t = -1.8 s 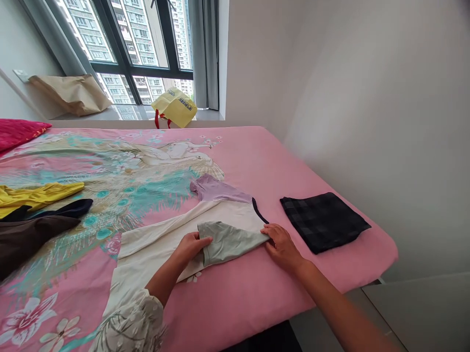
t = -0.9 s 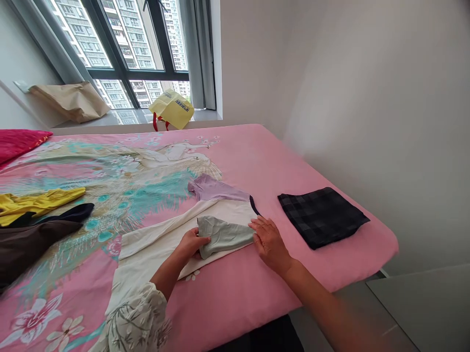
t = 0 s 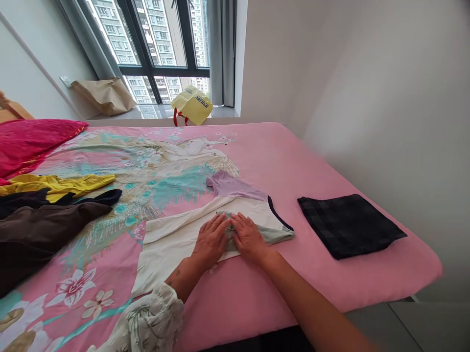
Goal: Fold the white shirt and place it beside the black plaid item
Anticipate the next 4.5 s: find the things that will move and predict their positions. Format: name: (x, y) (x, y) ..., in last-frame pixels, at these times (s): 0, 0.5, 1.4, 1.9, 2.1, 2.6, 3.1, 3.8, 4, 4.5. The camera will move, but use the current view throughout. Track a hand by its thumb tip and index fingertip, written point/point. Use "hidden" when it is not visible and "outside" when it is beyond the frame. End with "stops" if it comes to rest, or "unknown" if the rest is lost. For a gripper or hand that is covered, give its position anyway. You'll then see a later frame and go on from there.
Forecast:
white shirt with green and lilac sleeves: (213, 230) (208, 236) (201, 243) (205, 243) (205, 243) (206, 243) (212, 239) (210, 236) (212, 235) (211, 239)
left hand: (226, 236)/(230, 222) (162, 239)/(164, 230) (146, 247)/(156, 246) (147, 254)/(155, 248) (146, 255)/(157, 249) (140, 250)/(150, 243) (190, 234)/(198, 224) (227, 231)/(237, 227) (228, 235)/(234, 221) (246, 251)/(257, 234)
right hand: (235, 235)/(229, 222) (233, 197)/(232, 196) (239, 199)/(242, 203) (240, 225)/(249, 210) (244, 218)/(248, 215) (257, 219)/(259, 216) (257, 222)/(263, 213) (258, 234)/(254, 234) (260, 238)/(257, 239) (266, 253)/(266, 244)

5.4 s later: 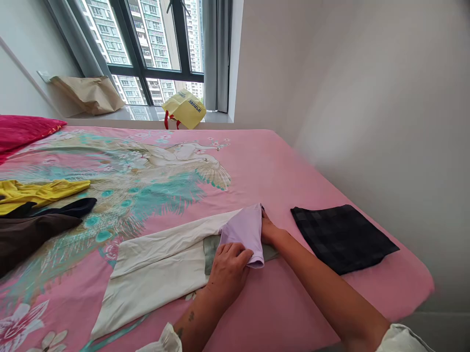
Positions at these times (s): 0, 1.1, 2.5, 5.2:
white shirt with green and lilac sleeves: (195, 256) (196, 254) (191, 260) (244, 240)
left hand: (245, 260)/(253, 255) (226, 236)/(221, 232) (207, 259)/(204, 239) (239, 247)/(235, 227)
right hand: (246, 234)/(240, 218) (283, 237)/(278, 233) (220, 233)/(216, 223) unknown

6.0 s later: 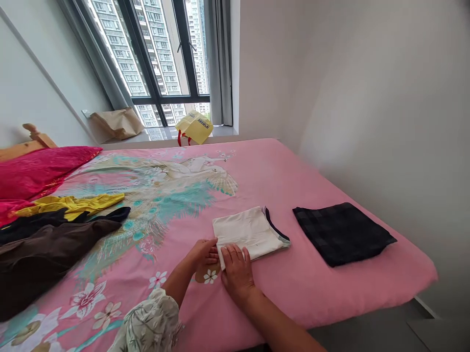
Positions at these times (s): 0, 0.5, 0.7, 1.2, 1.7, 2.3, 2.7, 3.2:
white shirt with green and lilac sleeves: (248, 236) (233, 275) (225, 286) (226, 285) (226, 284) (226, 289) (228, 287) (210, 254)
left hand: (220, 238)/(219, 246) (199, 249)/(199, 252) (176, 264)/(179, 256) (216, 292)/(200, 267) (218, 290)/(201, 265) outside (190, 320)/(199, 311) (214, 254)/(221, 243)
right hand: (223, 269)/(221, 249) (201, 333)/(197, 309) (190, 340)/(186, 315) (235, 248)/(237, 234) (246, 279)/(247, 257) (224, 322)/(215, 305) (215, 293)/(215, 274) unknown

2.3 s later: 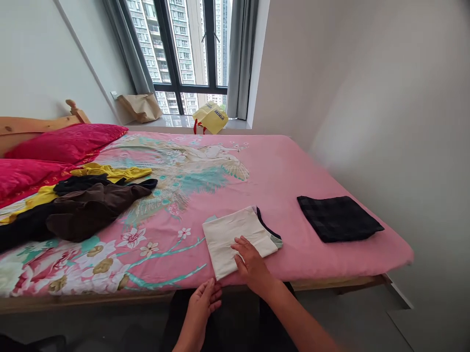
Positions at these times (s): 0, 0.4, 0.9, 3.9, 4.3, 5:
white shirt with green and lilac sleeves: (239, 240) (239, 240) (233, 206) (242, 243) stops
left hand: (213, 277)/(215, 279) (212, 254)/(217, 252) (237, 206)/(242, 201) (219, 218)/(217, 224) (217, 223)/(215, 230) (220, 233)/(213, 243)
right hand: (238, 255)/(231, 246) (229, 244)/(228, 232) unknown

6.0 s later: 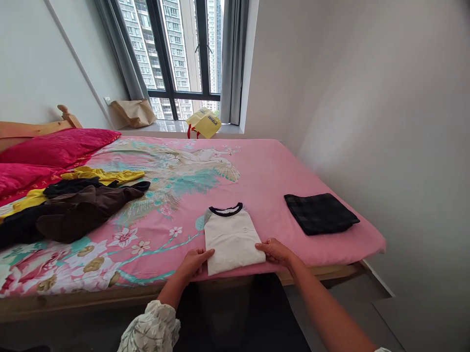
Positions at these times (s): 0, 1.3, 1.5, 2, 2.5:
left hand: (215, 250)/(206, 259) (221, 246)/(226, 235) (230, 247)/(218, 233) (220, 228)/(211, 217) (223, 238)/(216, 224)
right hand: (255, 244)/(265, 250) (242, 239)/(236, 233) (234, 244)/(236, 230) (231, 224)/(234, 213) (233, 232)/(238, 218)

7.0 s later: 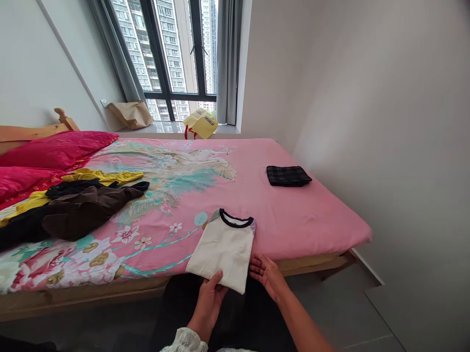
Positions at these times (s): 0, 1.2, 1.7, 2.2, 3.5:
white shirt with green and lilac sleeves: (223, 249) (351, 221) (316, 207) (315, 204) (312, 208)
left hand: (223, 271)/(218, 265) (235, 241)/(230, 227) stops
right hand: (257, 252)/(254, 256) (367, 202)/(357, 199) (356, 210)/(352, 212) (313, 225)/(307, 216) (286, 194)/(284, 190)

